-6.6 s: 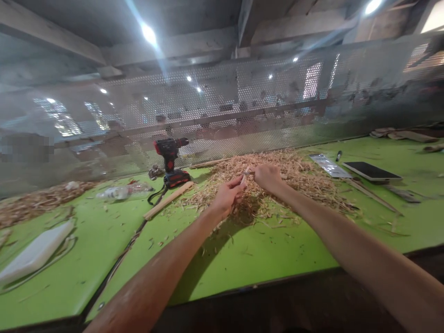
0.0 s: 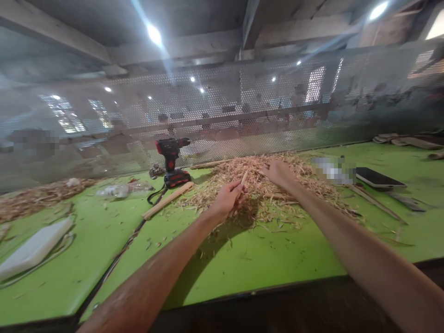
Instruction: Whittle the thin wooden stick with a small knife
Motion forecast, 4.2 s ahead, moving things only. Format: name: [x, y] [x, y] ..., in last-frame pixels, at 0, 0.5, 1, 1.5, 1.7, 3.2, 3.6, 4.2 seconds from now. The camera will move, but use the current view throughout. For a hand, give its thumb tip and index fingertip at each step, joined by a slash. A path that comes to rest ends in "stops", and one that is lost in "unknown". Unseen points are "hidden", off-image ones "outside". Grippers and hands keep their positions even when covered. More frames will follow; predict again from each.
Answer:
small carving knife: [267, 166] [262, 171] [257, 174] [253, 176] [252, 177] [253, 177] [254, 177] [250, 176]
left hand: [250, 184]/[248, 188] [251, 183]/[247, 189] [252, 186]/[247, 192] [249, 181]/[246, 183] [250, 181]/[247, 185] [248, 184]/[248, 183] [246, 187]/[252, 180] [244, 184]/[246, 173]

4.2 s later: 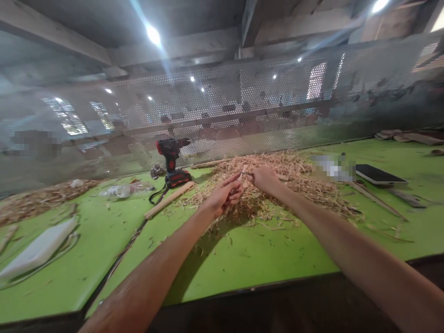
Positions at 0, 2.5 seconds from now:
left hand: [243, 182]/[245, 171] [250, 183]/[249, 183]

